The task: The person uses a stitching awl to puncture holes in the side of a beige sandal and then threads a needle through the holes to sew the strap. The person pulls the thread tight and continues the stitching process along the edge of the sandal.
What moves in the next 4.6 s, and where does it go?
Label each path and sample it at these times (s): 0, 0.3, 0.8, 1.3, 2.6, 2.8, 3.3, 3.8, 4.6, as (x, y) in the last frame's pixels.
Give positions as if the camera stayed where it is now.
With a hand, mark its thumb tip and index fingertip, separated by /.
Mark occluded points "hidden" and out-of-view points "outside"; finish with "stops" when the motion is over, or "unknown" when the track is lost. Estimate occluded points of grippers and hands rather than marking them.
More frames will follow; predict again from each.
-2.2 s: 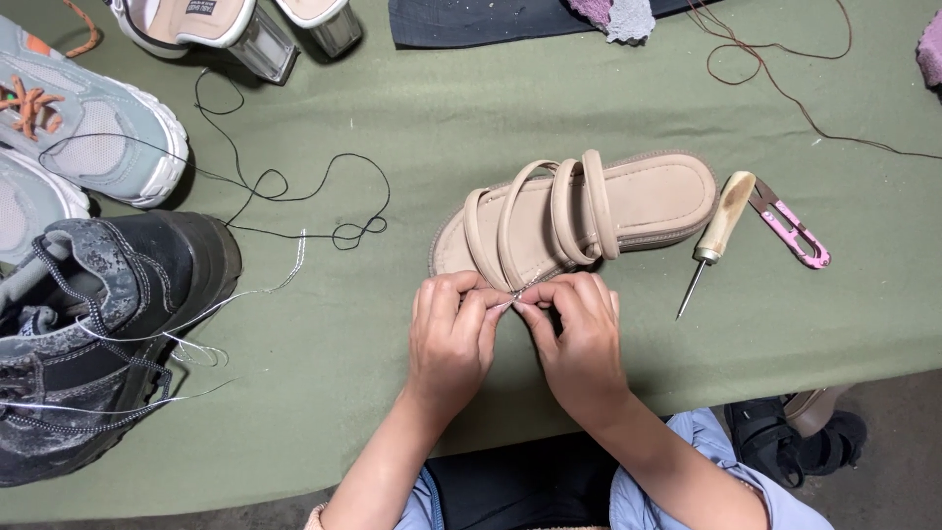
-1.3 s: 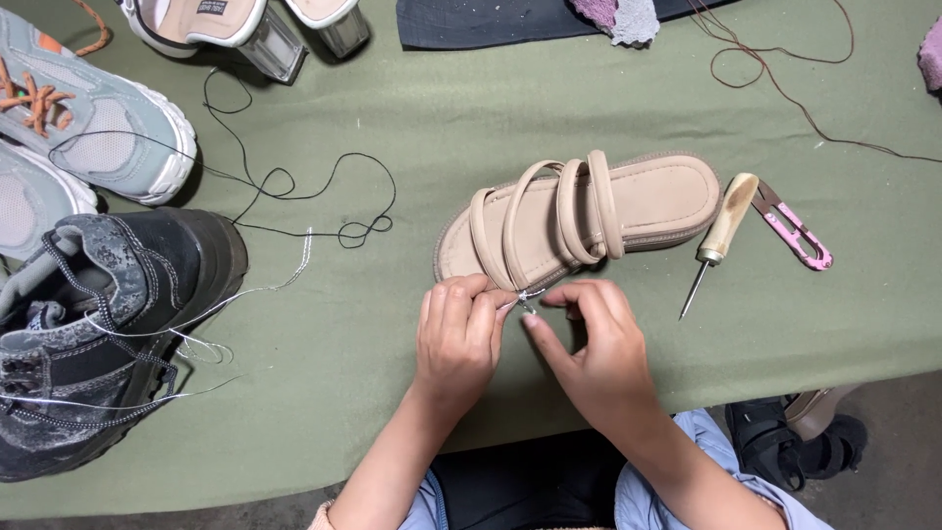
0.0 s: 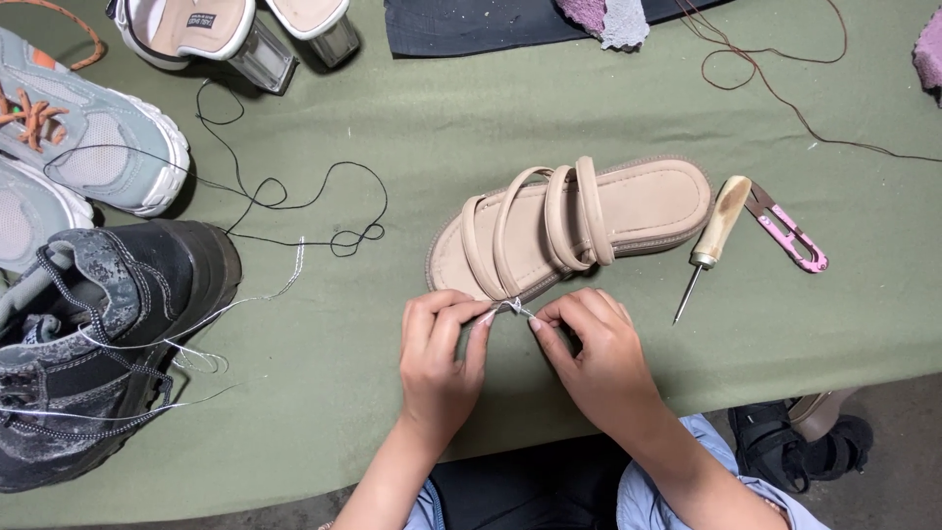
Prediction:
white stitching thread: (515, 306) (516, 309) (523, 311) (515, 313) (533, 304) (519, 304) (531, 339) (542, 342) (534, 346)
left hand: (483, 309)/(485, 306) (483, 320)/(475, 319) (503, 314)/(510, 315) (526, 338)/(501, 334) (509, 298)/(510, 304) (502, 302)/(507, 306) (531, 323)/(527, 341) (536, 352)/(529, 374) (533, 322)/(534, 344)
right hand: (537, 321)/(541, 329) (538, 324)/(543, 332) (549, 321)/(545, 300) (532, 313)/(533, 314) (545, 322)/(552, 298) (520, 316)/(526, 315) (547, 381)/(554, 387) (522, 303)/(529, 321) (550, 375)/(548, 378)

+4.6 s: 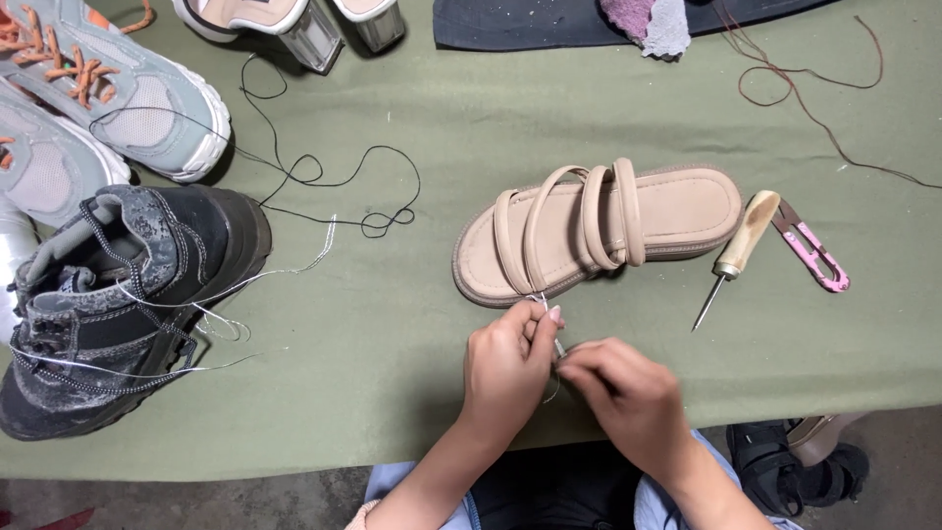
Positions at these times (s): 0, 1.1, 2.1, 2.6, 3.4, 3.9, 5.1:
white stitching thread: (553, 339) (540, 307) (540, 298) stops
left hand: (554, 315)/(553, 337) (512, 332)/(542, 321) (522, 301)/(524, 299) (538, 297)/(538, 299) (533, 297)/(535, 299) (541, 291)/(536, 298) (534, 306)/(538, 301)
right hand: (568, 367)/(565, 371) (549, 342)/(551, 346) (560, 296)/(558, 298) (558, 296)/(556, 296) (559, 290)/(556, 293) (558, 290)/(553, 295) (559, 299)/(558, 299)

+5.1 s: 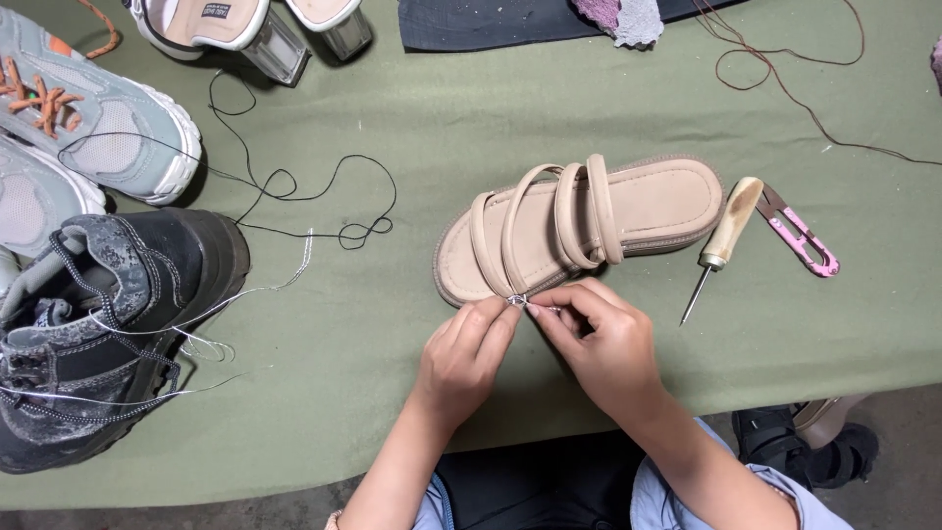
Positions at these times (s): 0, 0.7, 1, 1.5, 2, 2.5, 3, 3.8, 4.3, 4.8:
white stitching thread: (520, 300) (527, 306) (527, 320) (521, 314) stops
right hand: (542, 303)/(540, 303) (543, 299)/(531, 301) (528, 315)/(526, 309) stops

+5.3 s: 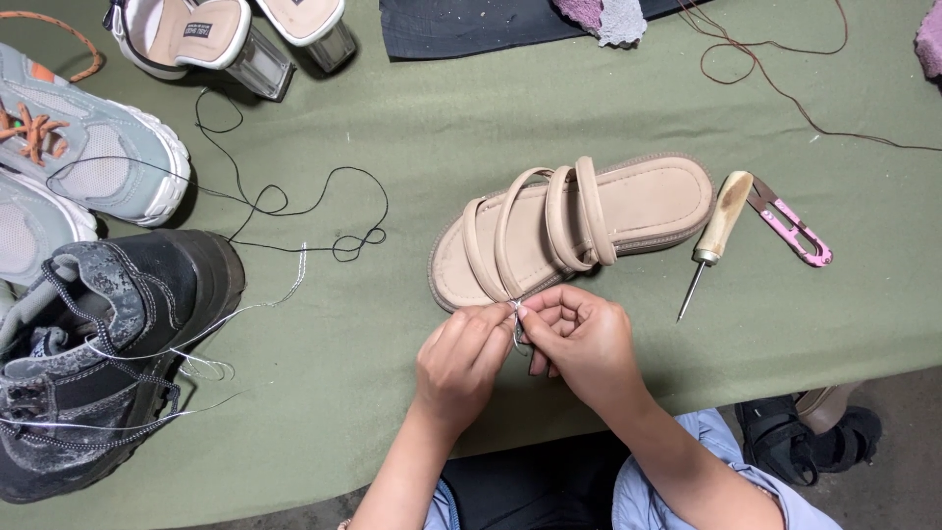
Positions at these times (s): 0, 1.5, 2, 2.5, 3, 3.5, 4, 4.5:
wooden-handled stitching awl: (717, 234) (717, 234) (717, 234) (717, 234) (717, 234) (719, 235) (660, 335) (584, 367)
right hand: (523, 317)/(521, 318) (523, 301)/(520, 309) (532, 310)/(534, 318) (531, 315)/(534, 316) (537, 316)/(536, 308) (757, 256)/(722, 222) (660, 346)/(656, 312) (586, 371)/(582, 344)

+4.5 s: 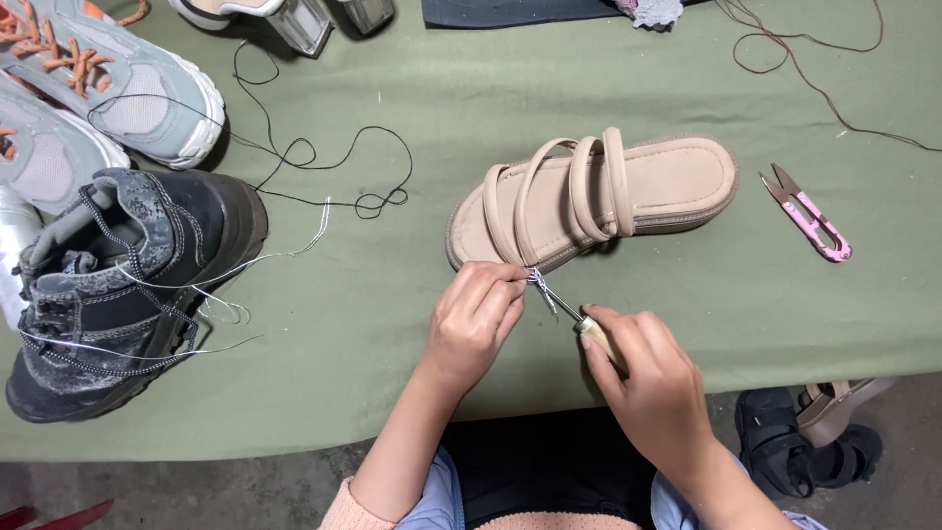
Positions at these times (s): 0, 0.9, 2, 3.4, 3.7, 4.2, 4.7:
wooden-handled stitching awl: (592, 333) (587, 331) (578, 337) (578, 339) (579, 338) (603, 322) (615, 300)
right hand: (593, 340)/(591, 315) (588, 338)/(586, 314) (579, 342)/(579, 318) (581, 346)/(580, 316) (580, 346)/(579, 317) (595, 330)/(622, 312) (582, 300)/(628, 291)

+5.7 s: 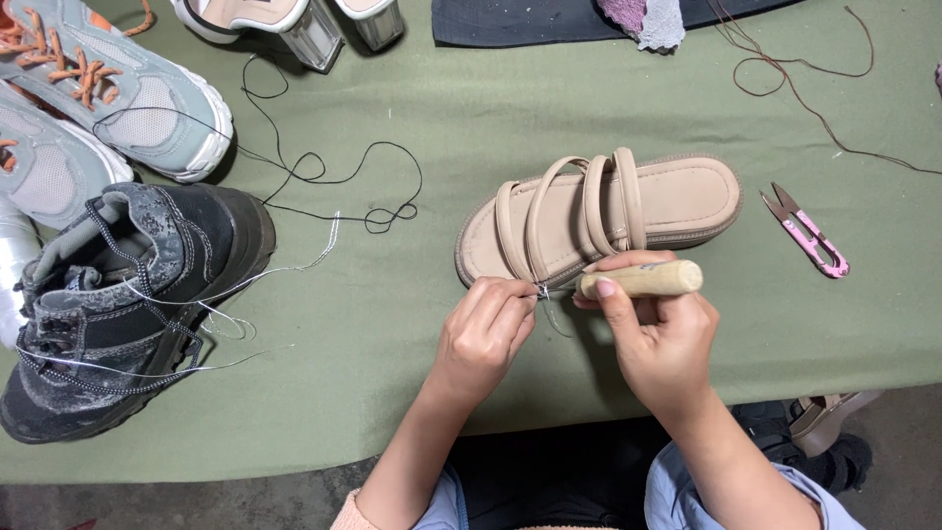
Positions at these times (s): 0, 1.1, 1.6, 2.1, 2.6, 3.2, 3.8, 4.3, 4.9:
wooden-handled stitching awl: (626, 281) (642, 329) (637, 333) (632, 335) (724, 313) (754, 245) stops
right hand: (598, 279)/(600, 277) (628, 325)/(630, 307) (616, 326)/(622, 310) (607, 322)/(613, 312) (692, 298)/(697, 300) (752, 250)/(793, 230) (554, 297)/(561, 303) (576, 315)/(576, 321) (546, 311)/(563, 291)

